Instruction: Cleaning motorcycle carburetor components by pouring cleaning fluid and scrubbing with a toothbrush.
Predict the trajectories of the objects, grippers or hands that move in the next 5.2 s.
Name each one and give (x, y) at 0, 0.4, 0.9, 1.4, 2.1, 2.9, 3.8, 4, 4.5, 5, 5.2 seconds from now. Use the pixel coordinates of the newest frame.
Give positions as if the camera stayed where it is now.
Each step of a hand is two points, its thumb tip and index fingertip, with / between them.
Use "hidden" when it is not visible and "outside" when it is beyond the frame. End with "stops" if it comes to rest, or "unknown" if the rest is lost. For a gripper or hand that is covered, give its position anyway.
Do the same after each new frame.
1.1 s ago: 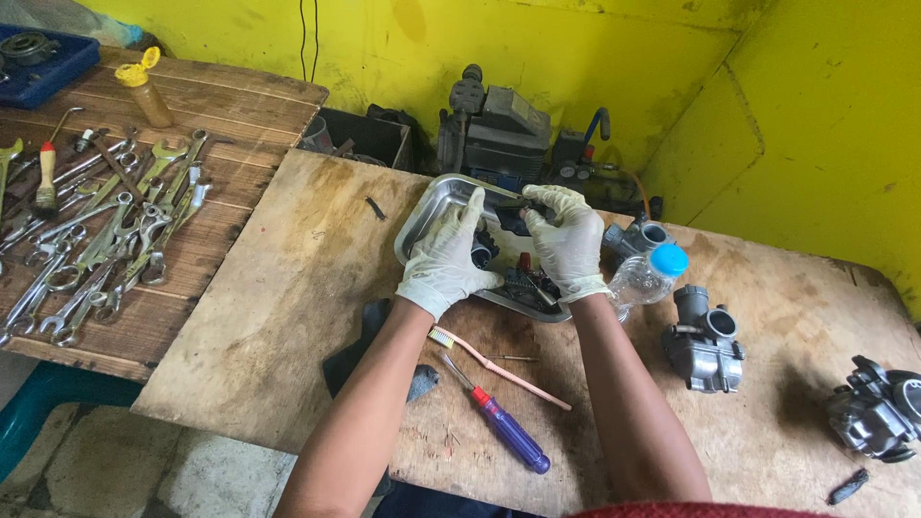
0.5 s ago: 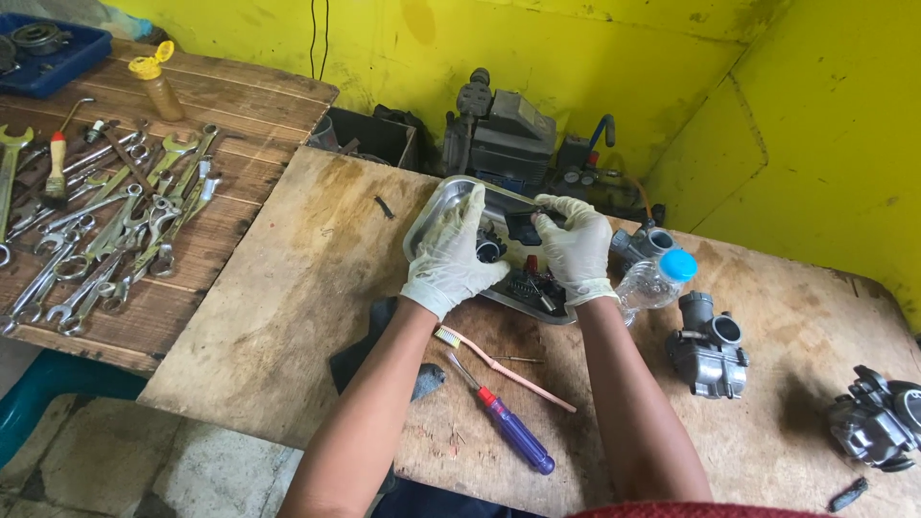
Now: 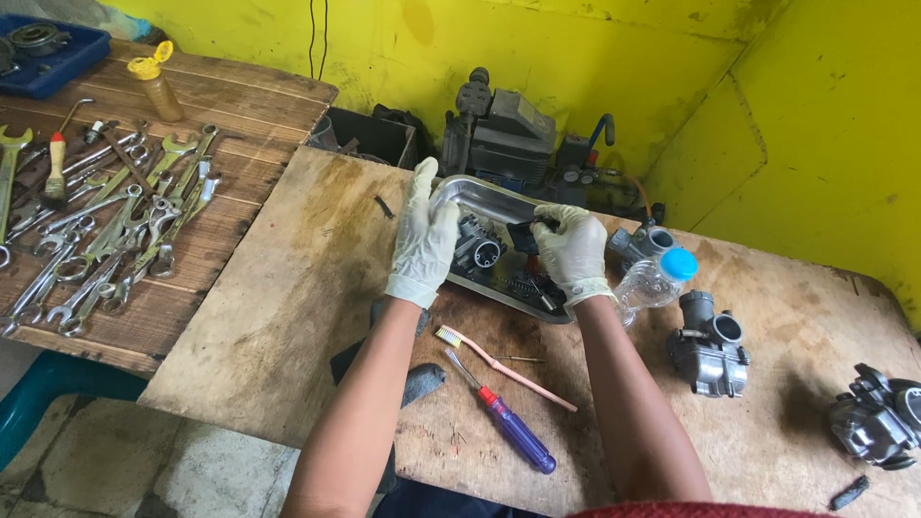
carburetor body: (476, 249) (476, 249) (476, 249) (476, 249) (476, 249) (475, 246) (508, 230) (506, 232) (517, 262) (509, 295) (512, 292)
left hand: (455, 199)/(435, 159) (446, 195)/(439, 164) (451, 199)/(445, 172) (457, 198)/(450, 173) (456, 203)/(450, 174) (449, 201)/(445, 174) (441, 198)/(439, 173) (442, 199)/(441, 174) (443, 201)/(444, 174) (453, 197)/(456, 174) (464, 214)/(475, 182)
right hand: (535, 226)/(534, 213) (531, 228)/(533, 217) (542, 226)/(541, 215) (544, 231)/(534, 215) (545, 233)/(534, 215) (473, 266)/(481, 229) (518, 235)/(525, 230) (516, 239)/(522, 230) (529, 265)/(530, 255) (532, 307)/(535, 277) (530, 304)/(538, 280)

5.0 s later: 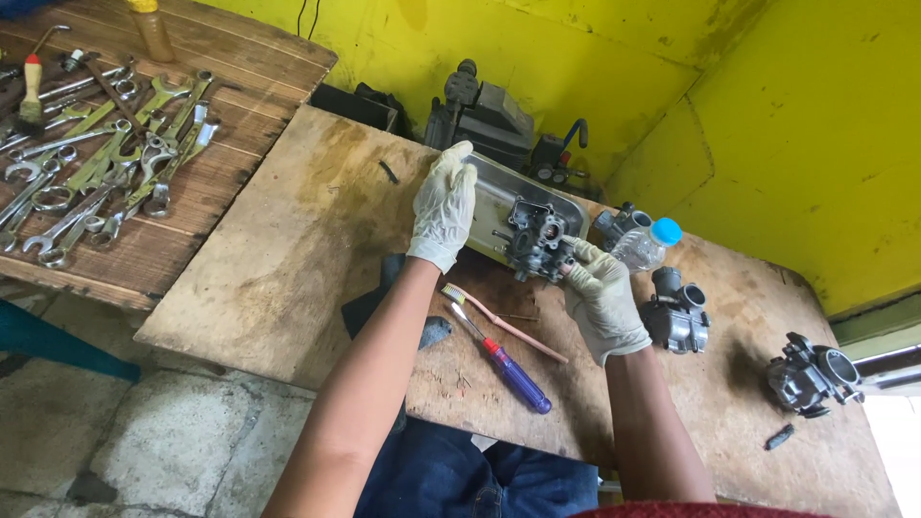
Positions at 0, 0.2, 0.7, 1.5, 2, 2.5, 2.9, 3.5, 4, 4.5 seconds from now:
carburetor body: (535, 240) (534, 240) (538, 228) (488, 184) (495, 188) (505, 193) (523, 197) (536, 216) (547, 228) (557, 192)
pink toothbrush: (505, 325) (505, 325) (505, 325) (489, 324) (485, 335) (528, 297) (536, 300) stops
screwdriver with purple and red handle: (505, 364) (505, 364) (505, 364) (505, 364) (509, 350) (546, 313) (549, 330) stops
left hand: (472, 160)/(473, 140) (487, 173)/(495, 147) (529, 197)/(538, 201) (500, 172)/(491, 160) (502, 176)/(492, 165) (519, 184)/(508, 167) (524, 198)/(519, 175) (538, 240)/(535, 184) (546, 255)/(550, 203) (544, 217)/(544, 162)
right hand: (548, 257)/(550, 232) (544, 256)/(550, 237) (547, 243)/(555, 227) (501, 374)/(504, 333) (515, 370)/(508, 340) (539, 327)/(542, 293) (571, 288)/(570, 265) (538, 249)/(559, 214) (541, 267)/(566, 211) (588, 254)/(588, 222)

